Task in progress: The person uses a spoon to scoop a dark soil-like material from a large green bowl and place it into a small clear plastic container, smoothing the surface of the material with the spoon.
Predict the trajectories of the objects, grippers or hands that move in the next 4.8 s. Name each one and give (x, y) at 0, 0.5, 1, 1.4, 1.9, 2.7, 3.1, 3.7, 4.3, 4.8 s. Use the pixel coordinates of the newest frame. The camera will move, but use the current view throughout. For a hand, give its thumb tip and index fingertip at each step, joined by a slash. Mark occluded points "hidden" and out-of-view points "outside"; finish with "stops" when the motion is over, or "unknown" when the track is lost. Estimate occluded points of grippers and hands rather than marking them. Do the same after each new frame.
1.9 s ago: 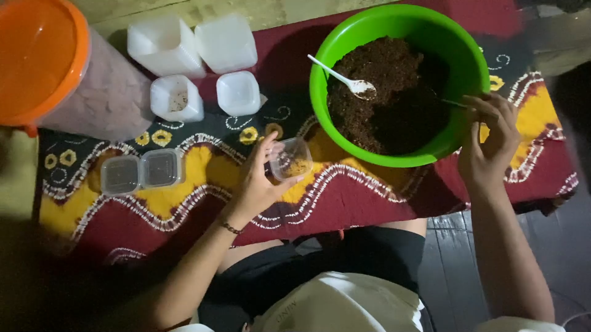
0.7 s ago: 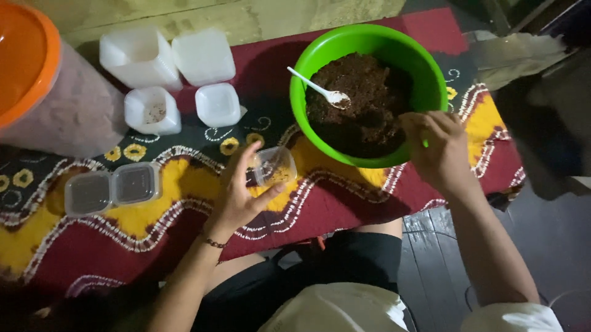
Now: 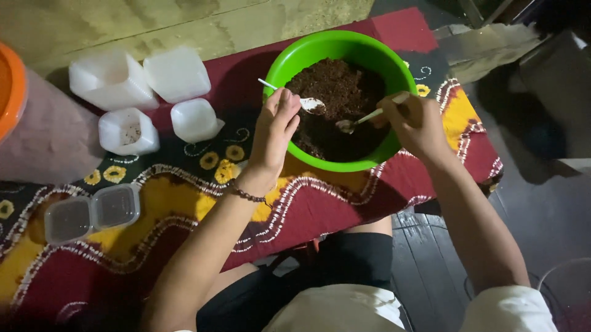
small clear plastic container: hidden hidden hidden hidden hidden (250, 181) (250, 181) (249, 179) (246, 172) (262, 169)
metal spoon: (369, 116) (372, 107) (385, 93) (378, 92) (366, 91) (283, 129) (280, 139) (266, 183) (265, 171) (356, 103)
left hand: (287, 91)/(284, 88) (286, 83)/(284, 84) (292, 71)/(301, 81) (306, 71)/(319, 87) (281, 84)/(325, 93) (178, 137)/(239, 131) (181, 162)/(207, 138) (268, 203)/(232, 146) (243, 195)/(224, 149) (275, 192)/(242, 153)
right hand: (381, 103)/(375, 115) (381, 93)/(376, 101) (402, 71)/(391, 84) (399, 69)/(393, 77) (387, 70)/(377, 79) (286, 95)/(294, 117) (283, 122)/(284, 129) (269, 189)/(272, 185) (293, 173)/(291, 178) (391, 82)/(386, 88)

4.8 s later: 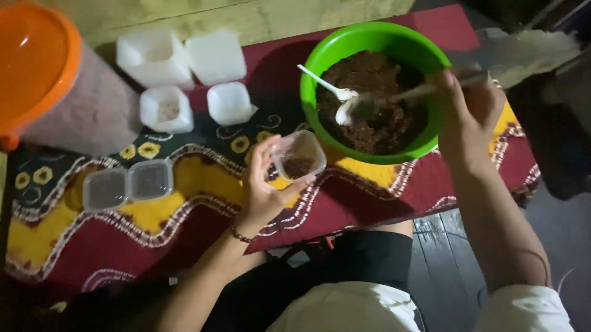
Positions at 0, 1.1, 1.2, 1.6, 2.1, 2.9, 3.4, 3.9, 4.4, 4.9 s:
small clear plastic container: (299, 156) (293, 148) (294, 148) (297, 147) (309, 133) (336, 99) (277, 109) (252, 116) (258, 113) (256, 112)
metal spoon: (402, 96) (390, 102) (389, 103) (393, 97) (414, 79) (387, 73) (313, 89) (283, 99) (285, 75) (282, 84)
left hand: (311, 180)/(281, 138) (309, 168)/(274, 128) (309, 169)/(275, 129) (308, 167)/(282, 129) (323, 155)/(291, 113) (343, 125)/(317, 77) (300, 128)/(271, 88) (276, 130)/(240, 89) (277, 132)/(249, 95) (272, 129)/(247, 95)
right hand: (443, 75)/(434, 82) (385, 102)/(384, 107) (387, 100)/(382, 109) (401, 83)/(398, 93) (434, 58)/(426, 68) (406, 71)/(391, 75) (343, 108)/(330, 97) (302, 99)/(294, 94) (305, 56)/(306, 65) (289, 68)/(285, 74)

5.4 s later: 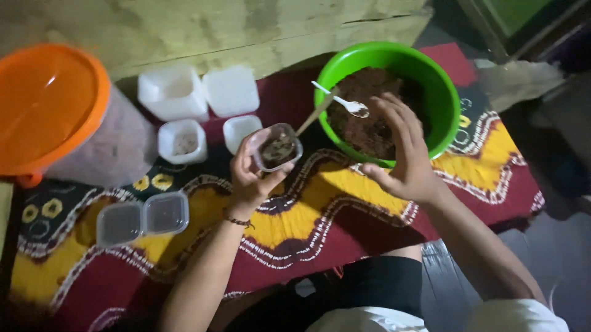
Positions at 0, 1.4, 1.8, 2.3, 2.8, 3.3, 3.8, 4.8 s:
small clear plastic container: (276, 148) (283, 152) (282, 155) (285, 160) (291, 168) (287, 171) (294, 171) (289, 162)
metal spoon: (309, 121) (319, 125) (317, 131) (320, 147) (323, 162) (320, 175) (322, 165) (317, 149)
large green bowl of soil: (387, 104) (368, 92) (375, 91) stops
left hand: (293, 169)/(270, 133) (302, 172)/(279, 135) (295, 176)/(272, 137) (298, 181)/(278, 139) (307, 189)/(293, 146) (306, 193)/(293, 153) (309, 196)/(300, 151) (307, 183)/(287, 140)
right hand: (360, 167)/(378, 101) (428, 116)/(451, 100) (381, 123)/(401, 88) (341, 137)/(330, 140) (348, 150)/(351, 153) (347, 178)/(344, 175) (362, 153)/(349, 152) (344, 143)/(338, 144)

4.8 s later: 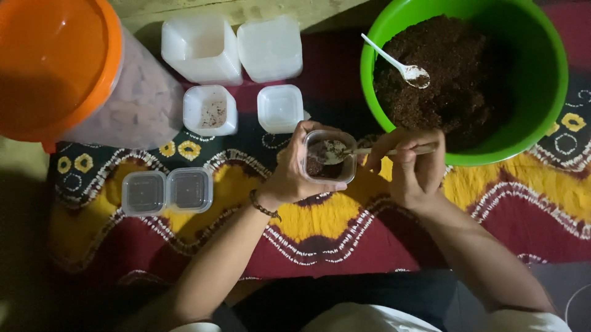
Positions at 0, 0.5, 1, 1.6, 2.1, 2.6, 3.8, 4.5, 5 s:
small clear plastic container: (330, 158) (333, 168) (334, 166) (333, 154) (338, 154) (330, 149) (329, 144) (323, 139) (324, 139)
metal spoon: (369, 150) (374, 160) (382, 153) (378, 155) (380, 151) (374, 152) (369, 167) (365, 161) (365, 158)
left hand: (348, 188)/(332, 129) (316, 200)/(349, 137) (312, 166)/(342, 139) (306, 150)/(331, 128) (328, 190)/(332, 124) (341, 178)/(311, 130) (340, 164)/(311, 116) (329, 160)/(303, 114) (325, 160)/(302, 111)
right hand: (409, 151)/(400, 148) (432, 154)/(416, 148) (446, 153)/(429, 149) (446, 147)/(431, 141) (443, 137)/(427, 134) (416, 148)/(408, 148) (382, 184)/(382, 174) (411, 171)/(392, 170) (409, 166)/(389, 161)

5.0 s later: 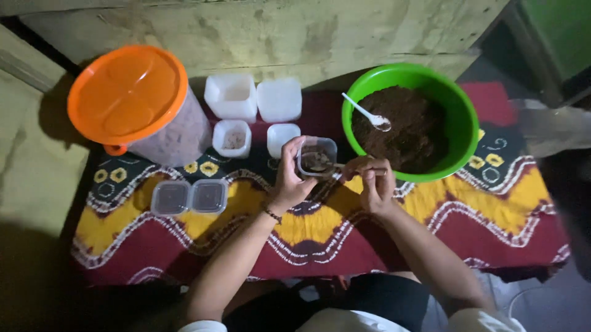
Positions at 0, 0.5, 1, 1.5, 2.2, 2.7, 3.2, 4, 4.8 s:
small clear plastic container: (316, 158) (315, 161) (323, 165) (321, 194) (318, 189) stops
metal spoon: (344, 167) (341, 169) (352, 175) (346, 200) (332, 206) (331, 204) (332, 204) (337, 183) (338, 181)
left hand: (316, 175)/(301, 138) (318, 179)/(305, 137) (342, 185)/(315, 146) (317, 208)/(317, 173) (331, 204)/(305, 171) (332, 206)/(306, 172) (324, 202)/(307, 170) (318, 208)/(312, 169) (312, 207)/(317, 161)
right hand: (371, 171)/(359, 170) (370, 175)/(355, 172) (366, 178)/(354, 176) (357, 204)/(350, 203) (330, 219)/(336, 222) (328, 219)/(330, 217) (340, 216)/(337, 217) (352, 179)/(347, 179) (354, 174)/(346, 176)

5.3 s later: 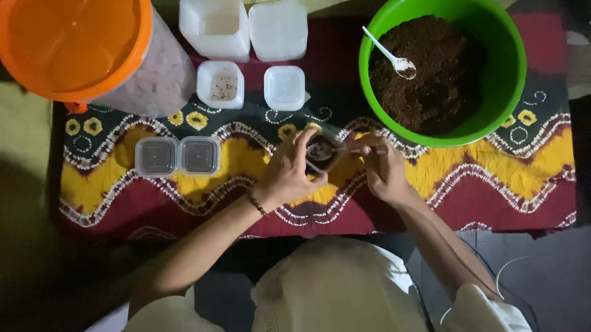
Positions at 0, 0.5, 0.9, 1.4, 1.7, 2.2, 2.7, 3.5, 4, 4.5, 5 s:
small clear plastic container: (320, 151) (322, 150) (323, 150) (323, 151) (323, 151) (320, 149) (323, 150) (324, 148) (369, 126) (417, 84) (416, 83)
metal spoon: (345, 150) (354, 147) (347, 145) (347, 147) (349, 145) (345, 147) (349, 149) (398, 140) (526, 84) (499, 72) (471, 88)
left hand: (326, 172)/(317, 128) (319, 172)/(311, 124) (312, 168)/(318, 119) (321, 174)/(316, 122) (324, 175)/(323, 126) (307, 167)/(318, 117) (326, 177)/(316, 119) (332, 171)/(312, 118) (375, 150)/(351, 93) (418, 107)/(410, 50) (413, 107)/(410, 48)
right hand: (366, 148)/(357, 150) (378, 143)/(367, 143) (366, 140)/(358, 142) (360, 138)/(355, 140) (369, 139)/(360, 138) (359, 141)/(353, 143) (364, 138)/(357, 140) (430, 125)/(420, 126) (569, 85)/(546, 82) (513, 69)/(504, 70) (486, 79)/(476, 85)

